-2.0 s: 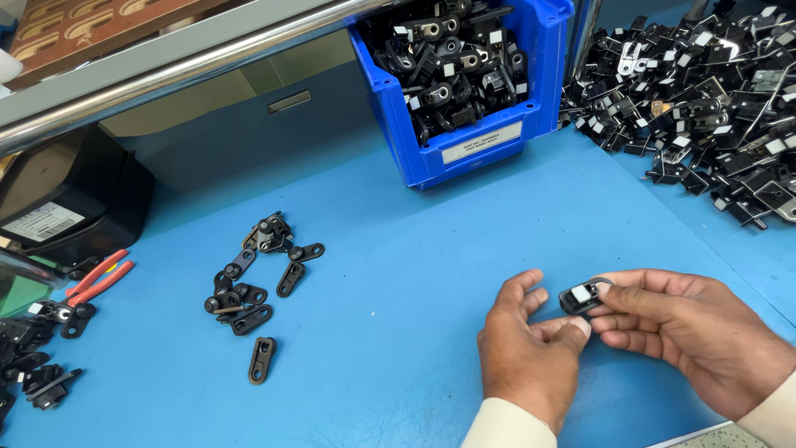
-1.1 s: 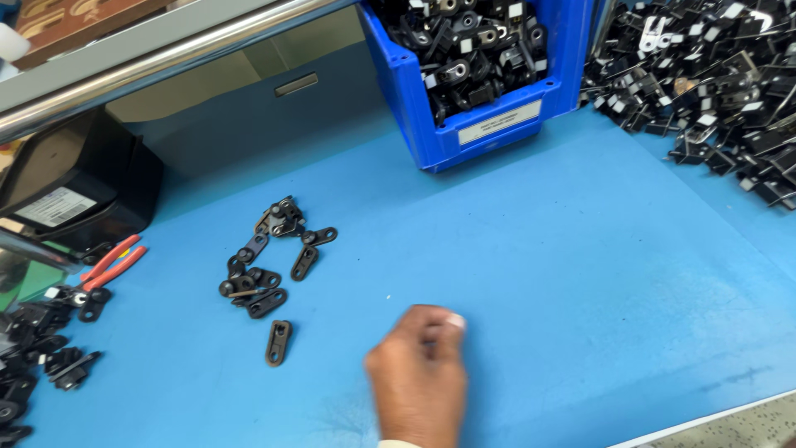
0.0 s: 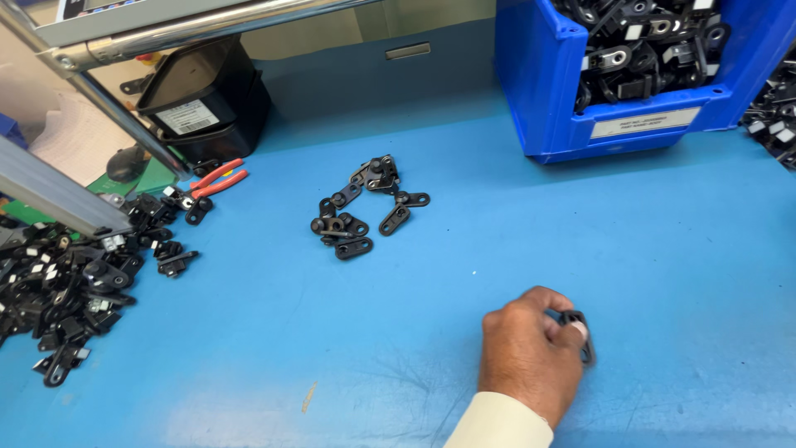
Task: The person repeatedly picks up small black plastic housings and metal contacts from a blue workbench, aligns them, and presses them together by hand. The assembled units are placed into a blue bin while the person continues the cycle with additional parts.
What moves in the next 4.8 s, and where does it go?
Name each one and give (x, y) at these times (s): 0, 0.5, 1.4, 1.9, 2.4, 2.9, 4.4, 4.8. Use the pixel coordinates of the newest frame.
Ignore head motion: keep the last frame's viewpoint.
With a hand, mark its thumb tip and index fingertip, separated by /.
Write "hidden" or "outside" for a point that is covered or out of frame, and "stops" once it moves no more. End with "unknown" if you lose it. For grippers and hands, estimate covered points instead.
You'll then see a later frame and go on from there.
black oval housing: (578, 336) (618, 334) (612, 334) (671, 340) (691, 346) (686, 338) (673, 337) (683, 344)
metal contact switch with white tip: hidden (725, 268) (688, 256) (716, 305) (677, 339) (673, 334) (660, 327) (671, 337)
left hand: (573, 328)/(570, 320) (607, 325)/(600, 317) (591, 324)/(577, 326) (629, 318)/(627, 334) (651, 332)/(648, 340) (670, 343)/(658, 334) (664, 342)/(650, 310) (689, 356)/(662, 317)
right hand: (730, 270)/(734, 255) (724, 263)/(722, 255) (684, 267)/(689, 233) (722, 320)/(720, 297) (685, 358)/(694, 332) (676, 346)/(678, 325) (680, 327)/(673, 351) (679, 332)/(682, 353)

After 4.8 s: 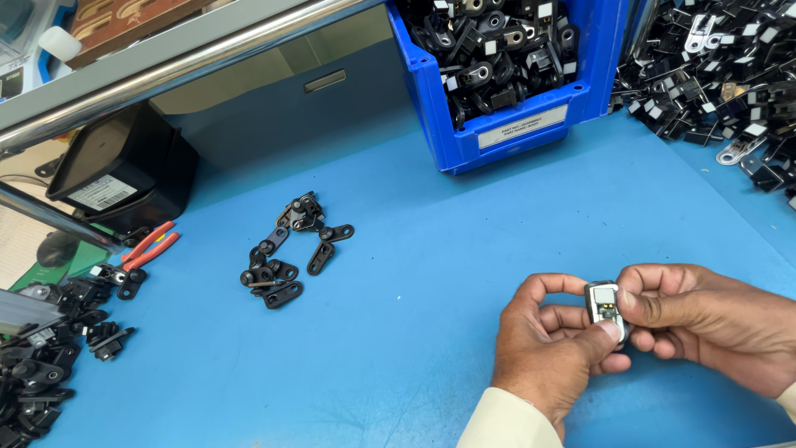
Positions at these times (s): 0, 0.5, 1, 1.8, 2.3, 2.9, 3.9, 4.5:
black oval housing: (606, 315) (586, 316) (581, 299) (597, 302) (604, 313) (609, 300) (619, 306) (617, 308)
metal contact switch with white tip: (606, 306) (591, 309) (583, 292) (596, 298) (603, 311) (608, 300) (623, 304) (616, 303)
left hand: (612, 325)/(588, 291) (581, 325)/(571, 302) (579, 311)/(569, 296) (606, 319)/(582, 301) (610, 300)/(599, 292) (594, 291)/(589, 293) (629, 306)/(604, 300) (638, 339)/(584, 290)
right hand: (618, 297)/(625, 316) (620, 295)/(607, 308) (617, 321)/(609, 302) (627, 326)/(610, 319) (636, 320)/(629, 328) (642, 320)/(636, 302) (664, 313)/(647, 307) (657, 296)/(642, 304)

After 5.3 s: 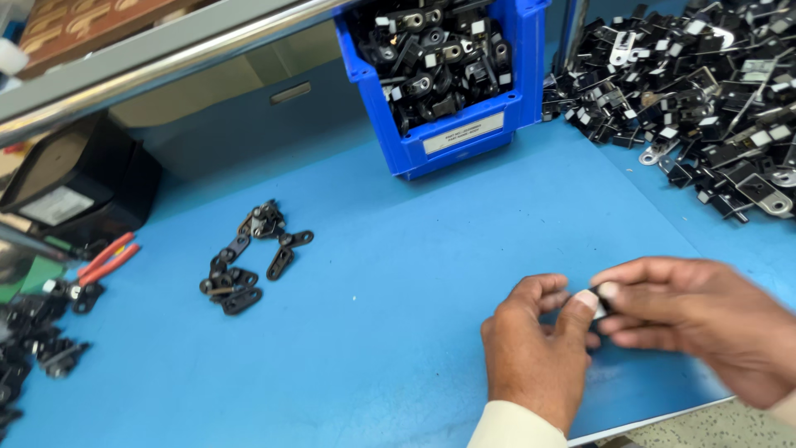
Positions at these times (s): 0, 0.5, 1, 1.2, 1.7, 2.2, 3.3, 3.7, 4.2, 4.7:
black oval housing: hidden hidden hidden hidden hidden (390, 260) (463, 266) (514, 301) (513, 324) (551, 317)
metal contact switch with white tip: hidden hidden hidden hidden hidden (495, 282) (554, 267) (573, 277) (563, 284) (571, 304)
black oval housing: hidden hidden hidden hidden (411, 235) (433, 246) stops
left hand: (580, 296)/(564, 288) (469, 387)/(485, 344) (299, 241)/(249, 205) (313, 218)/(284, 195) (448, 266)/(433, 244) (353, 278)/(355, 256) (471, 283)/(458, 262) (513, 302)/(502, 298) (493, 309)/(486, 318) (528, 301)/(523, 309)
right hand: (623, 289)/(614, 290) (678, 445)/(677, 430) outside outside outside (521, 284)/(529, 263) (552, 274)/(555, 248) (574, 289)/(578, 255) (559, 298)/(559, 269) (580, 319)/(579, 294)

